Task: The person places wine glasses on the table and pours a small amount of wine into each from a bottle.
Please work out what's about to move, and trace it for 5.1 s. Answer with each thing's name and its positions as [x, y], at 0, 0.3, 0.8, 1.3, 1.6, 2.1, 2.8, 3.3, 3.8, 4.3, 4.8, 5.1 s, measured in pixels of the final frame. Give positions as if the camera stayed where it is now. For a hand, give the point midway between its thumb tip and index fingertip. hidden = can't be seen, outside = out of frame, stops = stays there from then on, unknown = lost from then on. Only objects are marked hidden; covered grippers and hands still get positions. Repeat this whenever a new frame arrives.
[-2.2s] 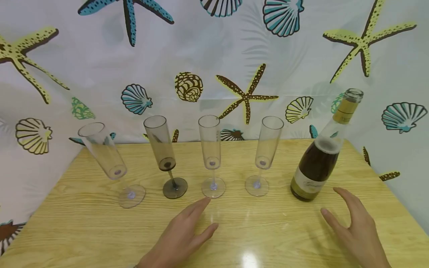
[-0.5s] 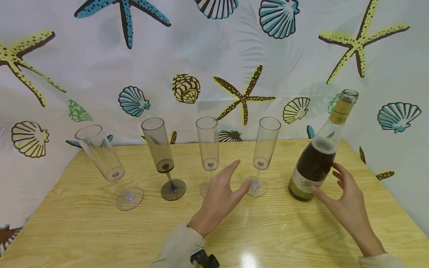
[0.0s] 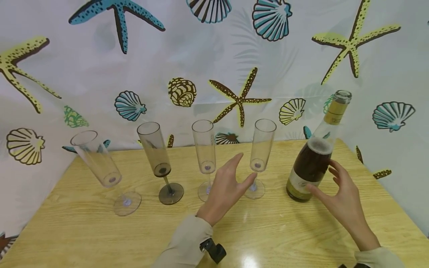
glass wine bottle with gold foil neck: [316, 153] [316, 153] [316, 153] [316, 153] [316, 153] [317, 154] [317, 154] [316, 159] [299, 169] [299, 177] [309, 176] [315, 172]
clear champagne flute: [259, 158] [259, 158] [259, 158] [259, 158] [259, 158] [260, 158] [260, 159] [247, 171] [232, 185] [224, 193] [220, 195] [220, 195]
left hand: [235, 160] [239, 159] [243, 159] [245, 159] [246, 158] [245, 157] [245, 159] [234, 169] [220, 182] [211, 193] [206, 196] [207, 196]
right hand: [296, 167] [295, 164] [292, 163] [290, 162] [290, 162] [289, 162] [286, 158] [283, 164] [279, 174] [286, 178] [294, 172] [298, 168]

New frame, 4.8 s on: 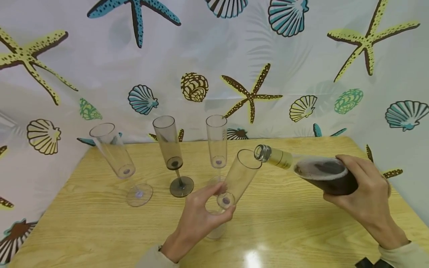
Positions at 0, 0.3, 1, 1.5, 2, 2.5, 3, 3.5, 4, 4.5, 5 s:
glass wine bottle with gold foil neck: [323, 172] [330, 169] [340, 164] [345, 162] [347, 161] [346, 161] [348, 161] [348, 161] [348, 161] [348, 161] [344, 159]
right hand: [306, 168] [311, 165] [322, 160] [325, 158] [328, 157] [326, 156] [329, 156] [330, 154] [329, 155] [328, 155] [325, 153]

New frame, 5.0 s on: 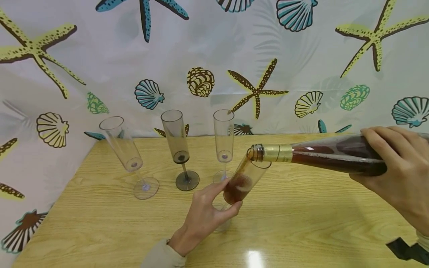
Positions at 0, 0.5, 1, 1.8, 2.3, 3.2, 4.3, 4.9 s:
glass wine bottle with gold foil neck: [352, 154] [349, 156] [351, 156] [347, 157] [331, 162] [346, 180] [340, 180] [338, 179]
clear champagne flute: [239, 185] [238, 185] [238, 185] [238, 184] [241, 182] [269, 148] stops
left hand: [223, 185] [222, 184] [222, 184] [222, 184] [227, 182] [254, 148] [255, 150] [218, 172]
right hand: [333, 148] [330, 151] [332, 149] [328, 152] [315, 161] [316, 178] [310, 179] [310, 178]

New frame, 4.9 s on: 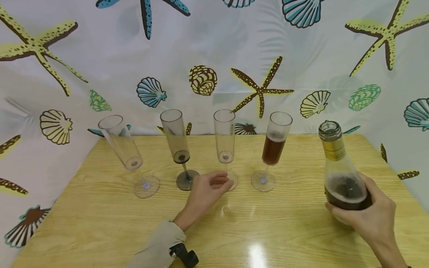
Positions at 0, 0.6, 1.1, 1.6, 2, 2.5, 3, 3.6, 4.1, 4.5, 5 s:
glass wine bottle with gold foil neck: [344, 184] [342, 181] [339, 181] [328, 176] [323, 166] [327, 164] [332, 162] [339, 157] [343, 154] [343, 152] [341, 150]
clear champagne flute: [225, 150] [225, 150] [226, 149] [227, 159] [226, 173] [229, 181] stops
left hand: [219, 172] [211, 149] [214, 147] [215, 157] [213, 171] [213, 178] stops
right hand: [314, 182] [312, 180] [310, 180] [303, 176] [307, 168] [311, 161] [313, 157] [322, 157] [326, 155] [326, 153] [323, 153]

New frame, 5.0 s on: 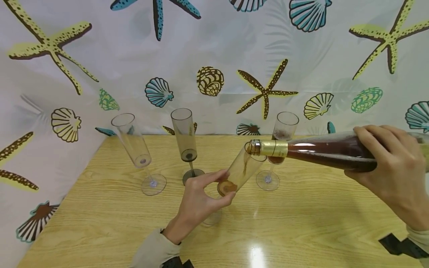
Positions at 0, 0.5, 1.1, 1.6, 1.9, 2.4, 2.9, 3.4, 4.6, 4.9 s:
glass wine bottle with gold foil neck: [346, 150] [346, 149] [347, 149] [348, 148] [349, 148] [346, 149] [339, 153] [332, 159] [345, 178] [346, 179]
clear champagne flute: [235, 178] [235, 178] [234, 177] [234, 177] [234, 177] [234, 176] [232, 172] [229, 167] [233, 150] [232, 150]
right hand: [328, 152] [328, 148] [331, 149] [331, 149] [332, 149] [328, 149] [321, 153] [312, 159] [309, 182] [309, 183]

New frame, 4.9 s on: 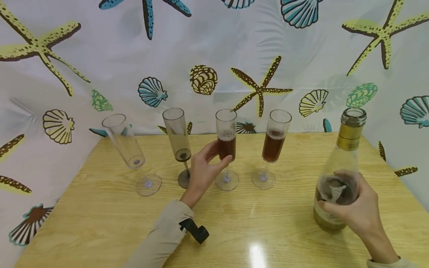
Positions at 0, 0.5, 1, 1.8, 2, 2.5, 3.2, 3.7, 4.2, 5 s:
glass wine bottle with gold foil neck: [340, 176] [337, 178] [336, 177] [337, 174] [335, 173] [330, 169] [320, 166] [319, 163] [324, 160] [332, 160]
smoky gray champagne flute: [181, 147] [181, 147] [181, 147] [180, 149] [180, 148] [179, 160] [201, 181] [211, 188] [213, 191] [214, 193]
left hand: [215, 147] [194, 169] [171, 150] [175, 147] [175, 147] [173, 158] [190, 179] [198, 187] [200, 188] [201, 190]
right hand: [303, 181] [301, 183] [301, 182] [303, 179] [302, 179] [301, 174] [302, 166] [298, 159] [304, 156] [306, 151]

